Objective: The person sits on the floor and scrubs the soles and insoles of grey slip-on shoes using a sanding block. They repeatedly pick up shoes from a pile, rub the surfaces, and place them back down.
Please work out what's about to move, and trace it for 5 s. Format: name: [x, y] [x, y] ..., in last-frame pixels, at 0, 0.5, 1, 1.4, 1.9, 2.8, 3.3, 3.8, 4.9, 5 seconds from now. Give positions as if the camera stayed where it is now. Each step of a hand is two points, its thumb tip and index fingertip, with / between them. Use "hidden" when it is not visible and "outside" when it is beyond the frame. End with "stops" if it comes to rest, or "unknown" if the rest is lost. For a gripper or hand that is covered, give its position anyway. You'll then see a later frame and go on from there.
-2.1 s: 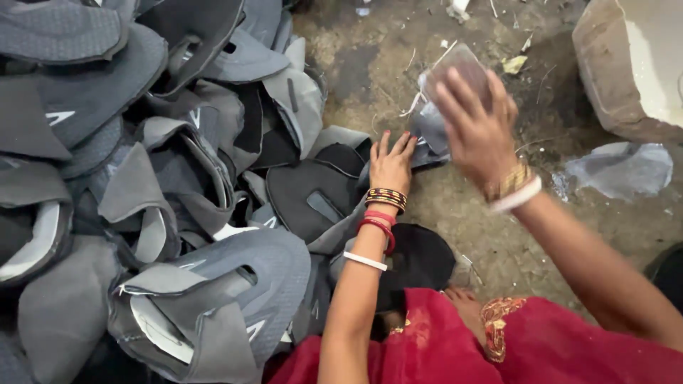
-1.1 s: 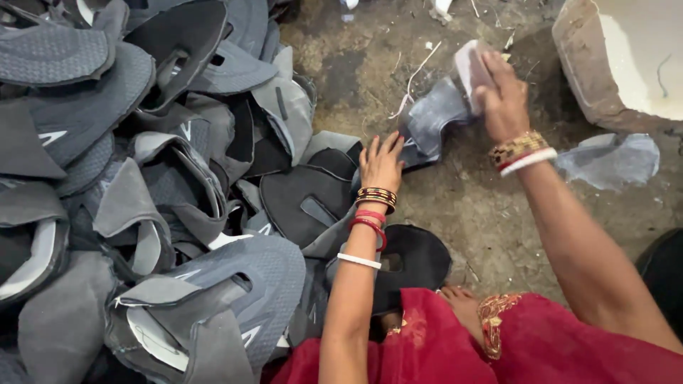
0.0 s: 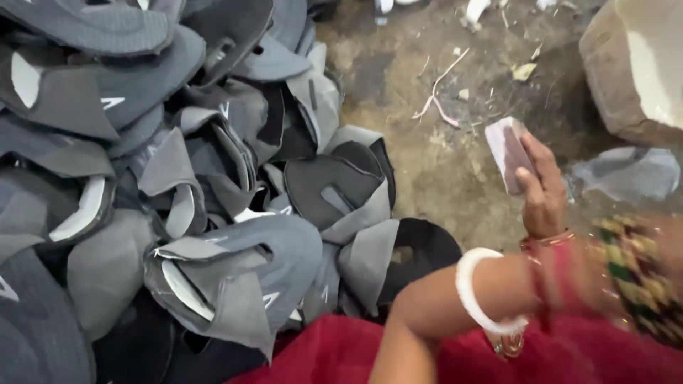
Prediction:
brown and white rectangular block: [510, 155] [540, 174] [580, 183] [580, 183] [580, 183] [664, 34] outside [636, 175] [461, 149] [480, 150]
grey shoe upper with black lining: [333, 198] [330, 198] [377, 152] [464, 158] [445, 120] [437, 120] [459, 107] [464, 132] [469, 136] [481, 137]
left hand: [568, 148]/[542, 134] [326, 192]/[274, 184] [337, 173]/[336, 159] [445, 175]/[430, 133] [405, 127]/[415, 122] [405, 111]/[404, 109] [421, 97]/[443, 98] [428, 112]/[437, 121] [440, 139]/[434, 131] [460, 145]/[461, 120]
right hand: [523, 176]/[526, 144] [542, 193]/[551, 163] [444, 193]/[443, 160] [453, 176]/[444, 156] [515, 193]/[562, 149] [632, 68]/[656, 19] [499, 295]/[510, 276] [605, 204]/[621, 174] [457, 181]/[447, 143] [469, 173]/[461, 146]

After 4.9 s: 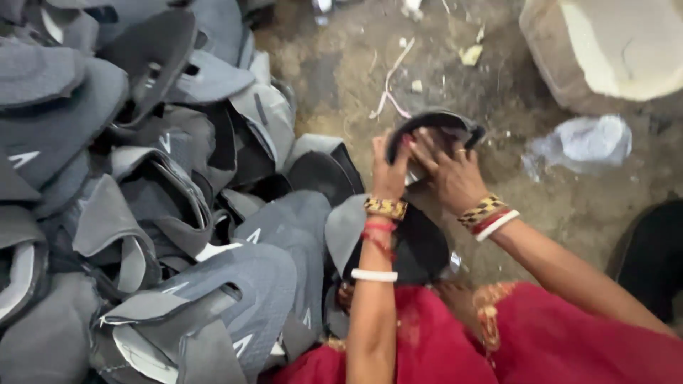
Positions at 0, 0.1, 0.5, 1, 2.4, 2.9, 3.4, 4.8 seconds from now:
brown and white rectangular block: [429, 147] [448, 145] [413, 127] [390, 132] [436, 144] [423, 133] [426, 123] [420, 148]
grey shoe upper with black lining: [435, 133] [446, 134] [412, 114] [396, 121] [441, 123] [436, 88] [439, 72] [397, 125]
left hand: [408, 139]/[401, 131] [427, 144]/[424, 119] [388, 136]/[380, 125] [376, 146]/[363, 141] [406, 152]/[401, 120] [417, 85]/[414, 72] [423, 68]/[424, 77] [379, 143]/[369, 128]
right hand: [432, 176]/[416, 141] [442, 166]/[430, 141] [429, 157]/[412, 131] [399, 149]/[389, 131] [433, 153]/[418, 124] [412, 170]/[402, 144] [417, 159]/[402, 133] [441, 173]/[421, 145]

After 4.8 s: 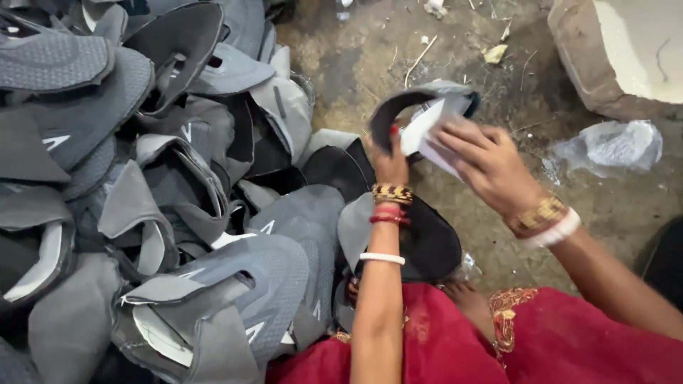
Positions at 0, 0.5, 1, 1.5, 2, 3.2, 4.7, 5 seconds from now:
brown and white rectangular block: [446, 137] [429, 58] [404, 101] [388, 123] [425, 120] [386, 90] [473, 105] [482, 130]
grey shoe upper with black lining: [418, 115] [391, 146] [370, 151] [381, 146] [380, 147] [391, 143] [395, 129] [462, 31]
left hand: [398, 133]/[389, 117] [368, 164]/[336, 128] [417, 182]/[387, 146] [407, 180]/[383, 148] [379, 161]/[376, 150] [371, 147]/[375, 135] [374, 146]/[356, 132] [503, 70]/[490, 34]
right hand: [463, 165]/[444, 136] [465, 44]/[423, 44] [430, 91]/[407, 93] [390, 150]/[371, 125] [428, 147]/[416, 121] [396, 115]/[374, 97] [460, 133]/[463, 96] [459, 166]/[471, 129]

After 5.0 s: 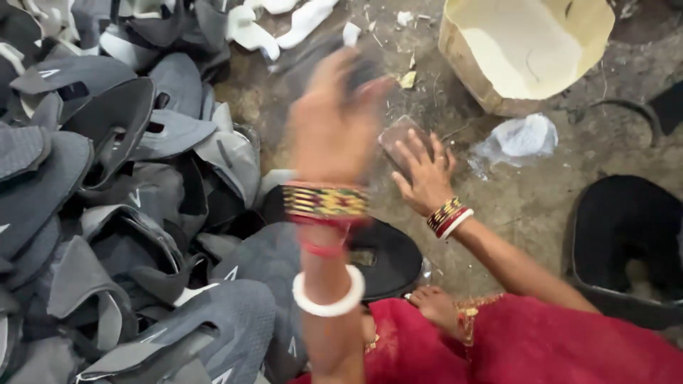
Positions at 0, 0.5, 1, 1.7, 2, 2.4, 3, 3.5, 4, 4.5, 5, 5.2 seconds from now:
brown and white rectangular block: [404, 142] [415, 142] [415, 142] [408, 136] [527, 147] [512, 132] [418, 175] [393, 160] [397, 152] [353, 151] [377, 171] [360, 155]
grey shoe upper with black lining: [374, 258] [374, 244] [357, 131] [327, 159] [331, 164] [335, 166] [389, 127] [399, 135] [391, 137] [355, 149] [370, 150] [375, 139]
left hand: [380, 94]/[364, 68] [358, 221]/[346, 199] [331, 182]/[300, 172] [296, 166]/[303, 151] [298, 166]/[314, 160] [298, 162]/[318, 152] [357, 133]/[353, 133] [370, 144]/[367, 136] [366, 172]/[362, 147] [343, 175]/[337, 167] [345, 168]/[338, 166] [352, 168]/[336, 168]
right hand: [396, 177]/[398, 143] [417, 179]/[416, 151] [380, 177]/[377, 158] [399, 158]/[398, 122] [505, 153]/[529, 131] [497, 149]/[512, 119] [431, 178]/[415, 149] [396, 181]/[383, 151] [395, 158]/[387, 140] [357, 165]/[343, 150] [382, 195]/[362, 176] [365, 175]/[351, 159]

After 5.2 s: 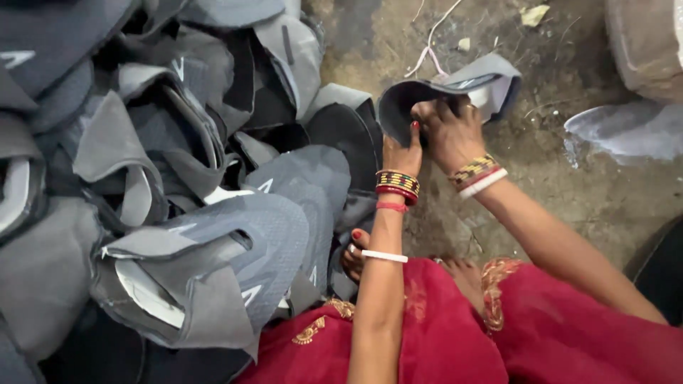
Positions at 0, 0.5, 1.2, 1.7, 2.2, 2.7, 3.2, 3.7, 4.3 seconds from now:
brown and white rectangular block: [440, 112] [464, 128] [474, 136] [465, 138] [489, 111] [482, 107] [484, 120] [467, 147] [488, 133]
grey shoe upper with black lining: [448, 98] [465, 106] [528, 87] [526, 73] [523, 60] [521, 63] [525, 68] [508, 85] [514, 97]
left hand: [415, 125]/[393, 120] [425, 126]/[408, 112] [480, 108]/[498, 64] [485, 82]/[506, 47] [494, 81]/[509, 47] [493, 74]/[494, 57] [488, 86]/[498, 57] [475, 114]/[483, 80] [482, 145]/[487, 89]
right hand: [432, 137]/[422, 114] [462, 147]/[451, 119] [452, 150]/[452, 132] [457, 157]/[449, 135] [470, 141]/[466, 114] [464, 136]/[455, 112] [467, 149]/[459, 129] [461, 181]/[450, 156] [467, 163]/[466, 136]

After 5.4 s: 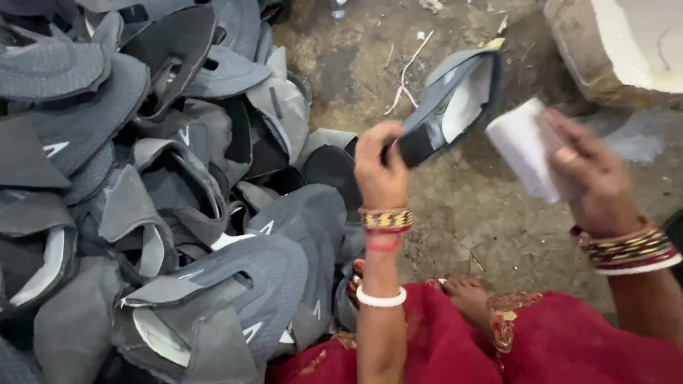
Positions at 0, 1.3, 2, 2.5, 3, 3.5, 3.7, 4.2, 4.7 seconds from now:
brown and white rectangular block: [528, 149] [436, 98] [442, 129] [518, 77] [416, 92] [433, 119] [438, 134] [479, 102] [495, 153]
grey shoe upper with black lining: [448, 107] [411, 146] [427, 139] [421, 110] [421, 147] [422, 150] [425, 142] [422, 131] hidden
left hand: [393, 145]/[396, 132] [423, 176]/[425, 153] [420, 166]/[414, 159] [396, 140]/[393, 130] [401, 165]/[400, 146] [409, 172]/[405, 151] [412, 176]/[405, 154] [405, 172]/[386, 150] [598, 213]/[595, 198]
right hand: [558, 152]/[543, 112] [433, 140]/[418, 115] [456, 150]/[437, 127] [523, 98]/[529, 45] [420, 124]/[397, 103] [438, 159]/[416, 133] [448, 165]/[421, 143] [489, 121]/[485, 84] [516, 162]/[510, 130]

